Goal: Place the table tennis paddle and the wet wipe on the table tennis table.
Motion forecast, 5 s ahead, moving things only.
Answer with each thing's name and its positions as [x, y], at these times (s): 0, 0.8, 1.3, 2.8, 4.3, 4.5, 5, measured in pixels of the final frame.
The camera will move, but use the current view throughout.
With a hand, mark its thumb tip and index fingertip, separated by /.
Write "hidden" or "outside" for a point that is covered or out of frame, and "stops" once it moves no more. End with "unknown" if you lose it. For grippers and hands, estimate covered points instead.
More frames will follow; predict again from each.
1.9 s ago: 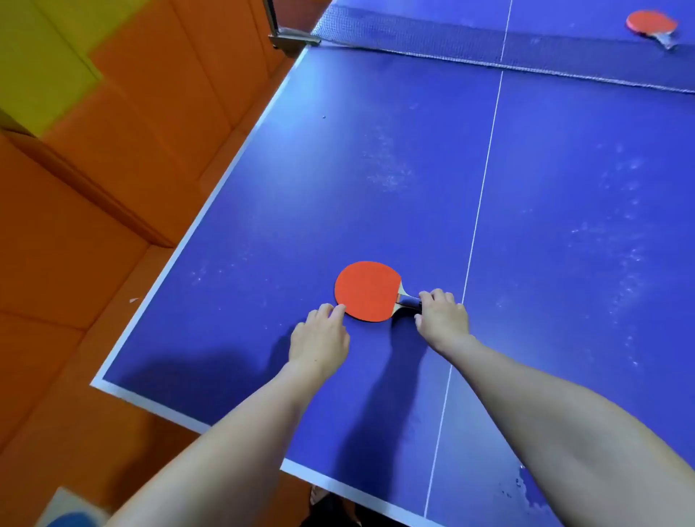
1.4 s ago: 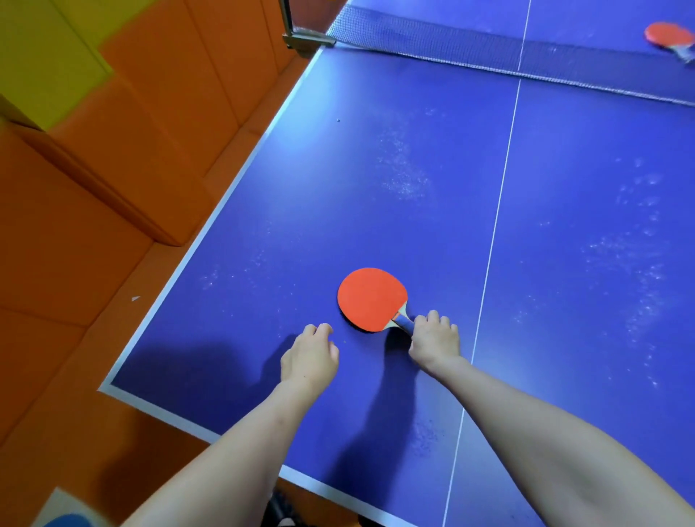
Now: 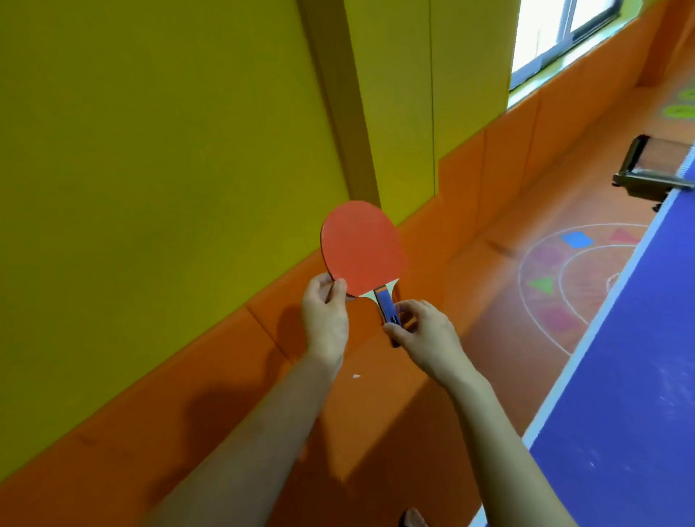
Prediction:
red table tennis paddle: [364, 252] [492, 183] [534, 127] outside outside outside outside
left hand: [341, 281]/[341, 274] [461, 190]/[465, 185] [504, 129]/[510, 127] [678, 27]/[678, 24] outside outside outside
right hand: [383, 326]/[388, 318] [519, 206]/[512, 205] [555, 150]/[554, 148] outside outside outside outside

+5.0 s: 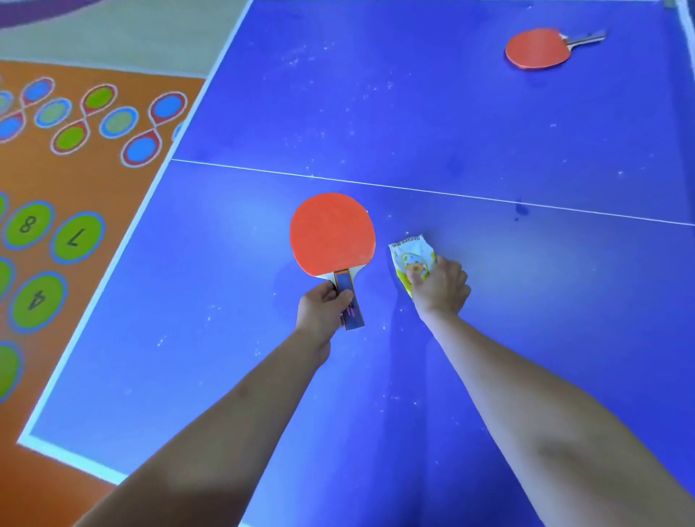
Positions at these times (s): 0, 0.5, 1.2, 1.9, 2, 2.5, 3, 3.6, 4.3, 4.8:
red table tennis paddle: [333, 239] [286, 247] outside outside outside outside outside outside outside outside
white and green wet wipe pack: [414, 262] [389, 272] outside outside outside outside outside outside outside outside
left hand: [350, 297]/[349, 297] [311, 307]/[303, 314] outside outside outside outside outside outside outside outside
right hand: [417, 270]/[435, 271] [408, 268]/[409, 262] outside outside outside outside outside outside outside outside

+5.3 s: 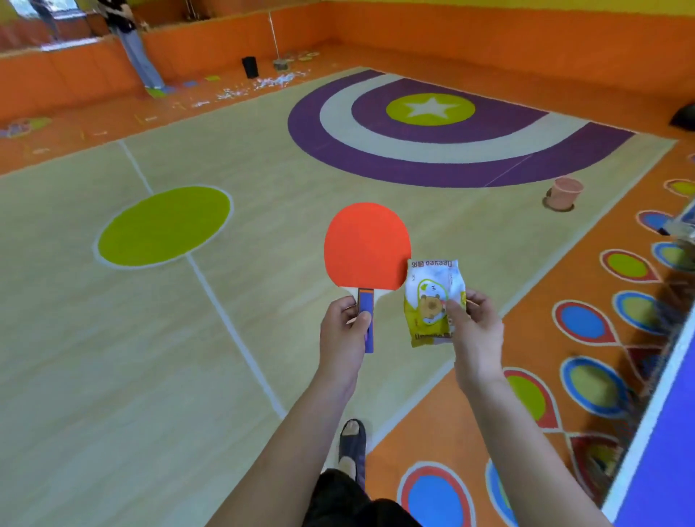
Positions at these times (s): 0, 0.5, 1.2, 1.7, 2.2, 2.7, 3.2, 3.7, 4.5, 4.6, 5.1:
red table tennis paddle: [367, 250] [561, 156] outside outside outside outside outside outside outside outside outside
white and green wet wipe pack: [433, 301] [584, 230] outside outside outside outside outside outside outside outside outside
left hand: [365, 317]/[363, 305] [528, 208]/[530, 201] outside outside outside outside outside outside outside outside outside
right hand: [449, 302]/[455, 294] [595, 226]/[610, 227] outside outside outside outside outside outside outside outside outside

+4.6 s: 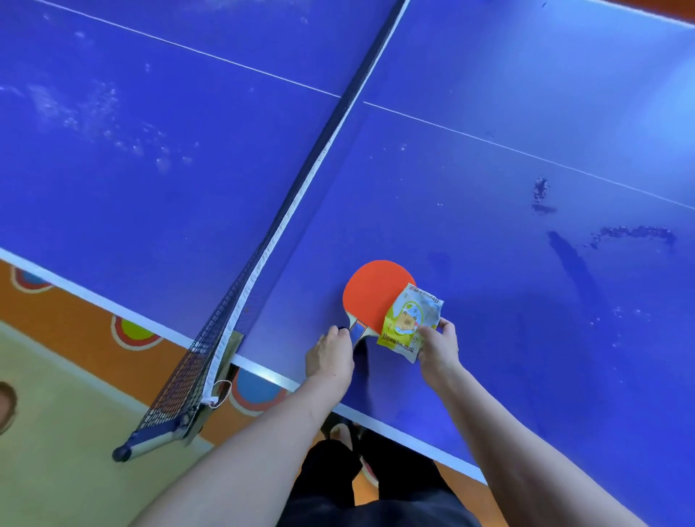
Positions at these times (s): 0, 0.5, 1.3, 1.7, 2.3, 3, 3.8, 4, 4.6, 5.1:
red table tennis paddle: [377, 296] [300, 297] [279, 299] stops
white and green wet wipe pack: [409, 322] [333, 314] [320, 315] [322, 345] [311, 353] [310, 355] [308, 372] [308, 372] [308, 372] hidden
left hand: [342, 350]/[344, 342] [265, 355]/[266, 346] [247, 361]/[243, 345] [250, 358]/[241, 347] [243, 357]/[242, 343] [256, 357]/[241, 340] [267, 414]/[255, 394] [266, 446]/[252, 420] [91, 499]/[76, 468] outside
right hand: [416, 332]/[425, 320] [342, 320]/[348, 310] [330, 319]/[336, 310] [342, 344]/[344, 350] [331, 352]/[338, 350] [330, 360]/[341, 355] [350, 394]/[349, 381] [340, 415]/[339, 398] [193, 443]/[193, 429] outside

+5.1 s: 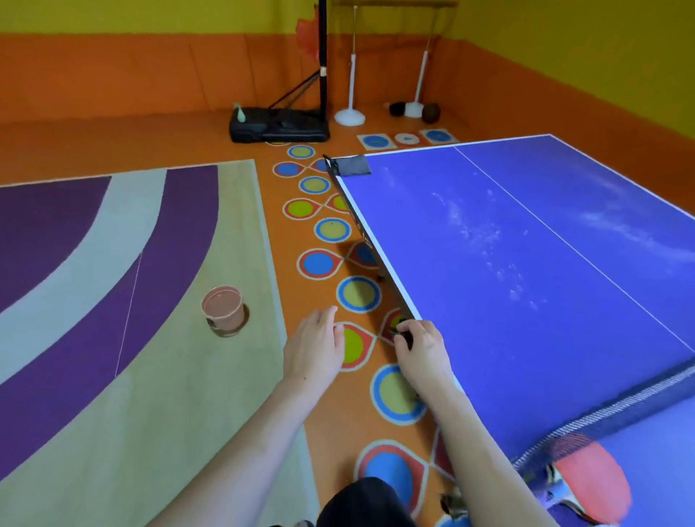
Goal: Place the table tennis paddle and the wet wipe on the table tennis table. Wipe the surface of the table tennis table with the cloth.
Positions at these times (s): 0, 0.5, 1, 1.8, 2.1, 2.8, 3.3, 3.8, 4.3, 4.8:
dark grey cloth: [352, 166] [352, 166] [352, 166] [352, 166] [351, 168] [350, 159] [349, 165] [346, 170] [348, 161] [378, 174]
left hand: [338, 322]/[333, 305] [306, 212]/[303, 206] [294, 154]/[293, 151] [320, 140]/[321, 142] [326, 153]/[325, 157] [338, 151]/[338, 156] [332, 161]/[334, 156] [336, 170]/[332, 173] [338, 153]/[338, 154] [373, 164]/[372, 162]
right hand: [402, 336]/[400, 329] [357, 223]/[356, 221] [332, 166]/[332, 164] [348, 159]/[347, 159] [346, 175]/[345, 174] [344, 155]/[345, 155] [337, 171]/[337, 172] [359, 168]/[363, 166] [364, 159]/[363, 155] [382, 176]/[384, 175]

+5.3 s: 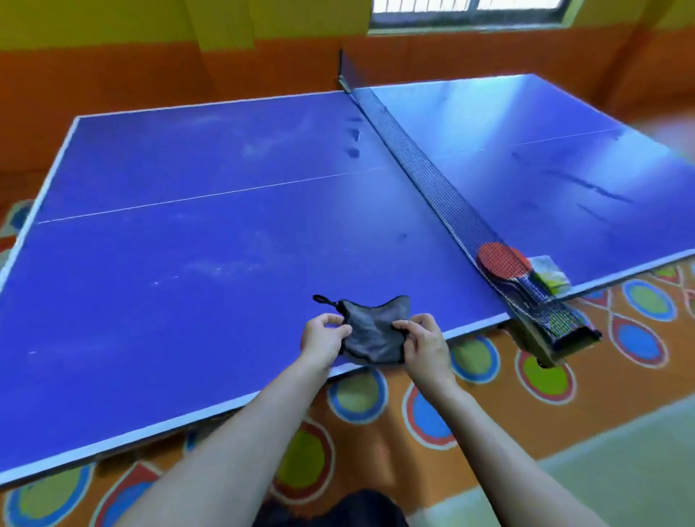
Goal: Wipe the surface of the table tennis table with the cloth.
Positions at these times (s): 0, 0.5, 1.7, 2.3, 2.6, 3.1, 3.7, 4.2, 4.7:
dark grey cloth: [374, 331] [437, 303] [470, 299] [475, 302] [472, 300] [463, 286] [430, 233] [394, 182] [385, 170]
left hand: [350, 329]/[344, 323] [410, 304]/[407, 300] [449, 319]/[442, 313] [446, 313]/[443, 310] [432, 300]/[428, 299] [417, 272]/[414, 271] [386, 235]/[380, 232] [360, 199]/[354, 196] [357, 203]/[353, 194]
right hand: [414, 340]/[396, 328] [464, 311]/[451, 303] [462, 311]/[454, 293] [458, 306]/[455, 291] [456, 309]/[451, 288] [441, 292]/[444, 271] [412, 239]/[417, 224] [379, 185]/[383, 175] [369, 173]/[372, 164]

